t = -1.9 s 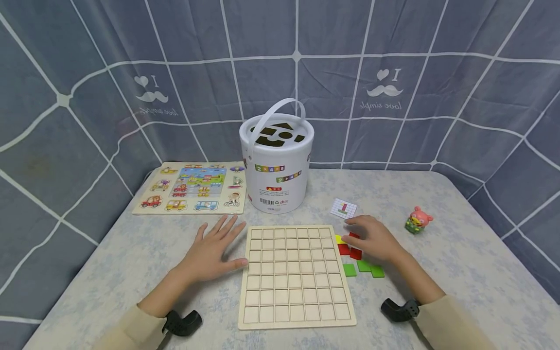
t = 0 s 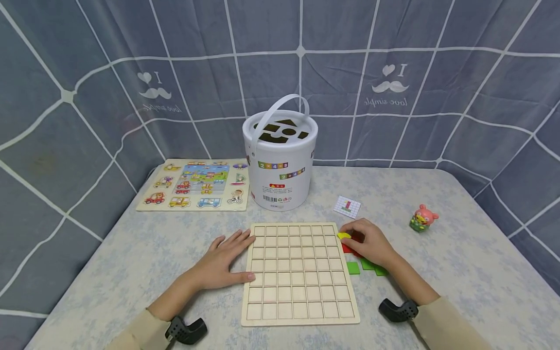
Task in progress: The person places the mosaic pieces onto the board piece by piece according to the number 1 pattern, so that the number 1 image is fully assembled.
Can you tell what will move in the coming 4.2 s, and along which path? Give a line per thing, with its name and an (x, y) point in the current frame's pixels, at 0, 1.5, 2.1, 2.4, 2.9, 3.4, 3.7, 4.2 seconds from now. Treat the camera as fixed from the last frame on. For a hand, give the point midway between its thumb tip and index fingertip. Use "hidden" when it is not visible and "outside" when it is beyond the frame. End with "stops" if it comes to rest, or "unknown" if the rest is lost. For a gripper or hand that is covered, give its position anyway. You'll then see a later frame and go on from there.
yellow quarter-circle tile: (344, 235) (342, 232) (334, 236) (331, 238) (328, 241) (317, 244) (310, 245) (304, 238)
right hand: (338, 237) (336, 233) (328, 237) (325, 240) (321, 244) (311, 248) (303, 248) (297, 241)

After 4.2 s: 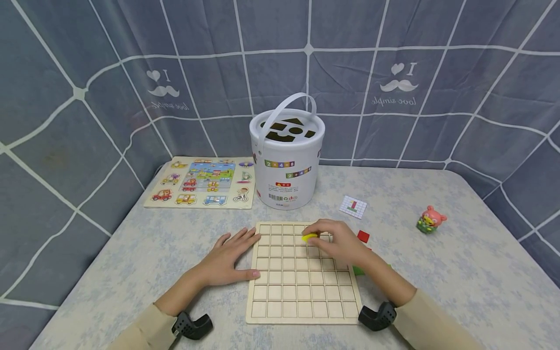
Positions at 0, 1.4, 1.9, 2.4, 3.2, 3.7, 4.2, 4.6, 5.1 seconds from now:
yellow quarter-circle tile: (310, 237) (296, 227) (291, 233) (289, 237) (288, 240) stops
right hand: (302, 240) (290, 228) (286, 235) (283, 238) stops

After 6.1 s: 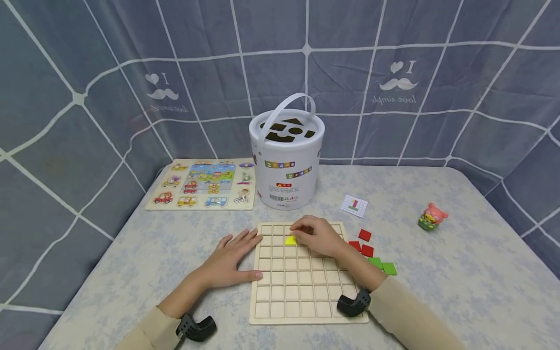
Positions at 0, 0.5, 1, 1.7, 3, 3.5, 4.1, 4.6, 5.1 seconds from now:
right hand: (289, 232) (305, 228) (323, 226) (345, 228) (361, 231) (361, 232) (361, 234) (361, 232) (362, 229)

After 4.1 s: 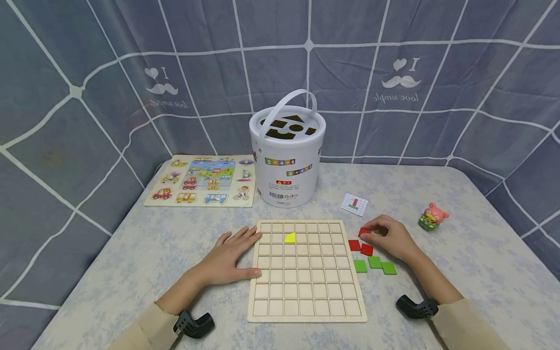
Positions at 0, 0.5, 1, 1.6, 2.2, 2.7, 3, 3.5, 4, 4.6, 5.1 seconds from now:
red square tile: (364, 231) (364, 232) (365, 232) (354, 225) (337, 224) (322, 227) (313, 231) (304, 236) stops
right hand: (361, 233) (361, 231) (362, 228) (351, 222) (334, 221) (317, 224) (308, 227) (299, 233) stops

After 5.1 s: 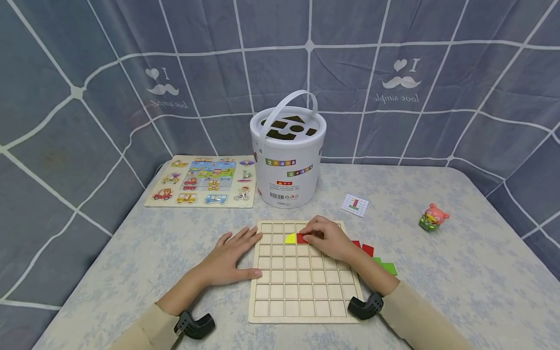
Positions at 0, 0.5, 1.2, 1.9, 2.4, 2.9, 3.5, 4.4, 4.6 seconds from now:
right hand: (298, 237) (299, 236) (310, 233) (340, 232) (356, 234) (363, 245) (364, 250) (367, 241) (367, 239)

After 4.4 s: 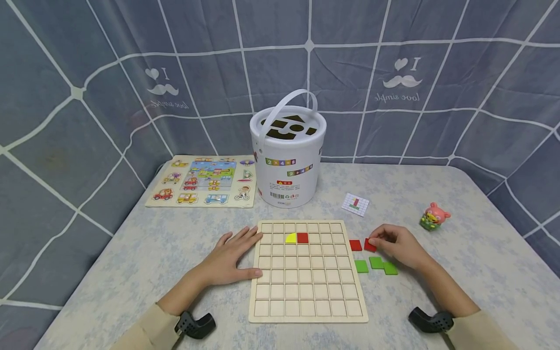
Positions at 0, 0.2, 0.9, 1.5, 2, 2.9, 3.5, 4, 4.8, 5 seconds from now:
red square tile: (370, 245) (370, 242) (359, 240) (338, 238) (321, 240) (304, 248) stops
right hand: (367, 241) (367, 238) (356, 236) (334, 235) (318, 238) (302, 247) stops

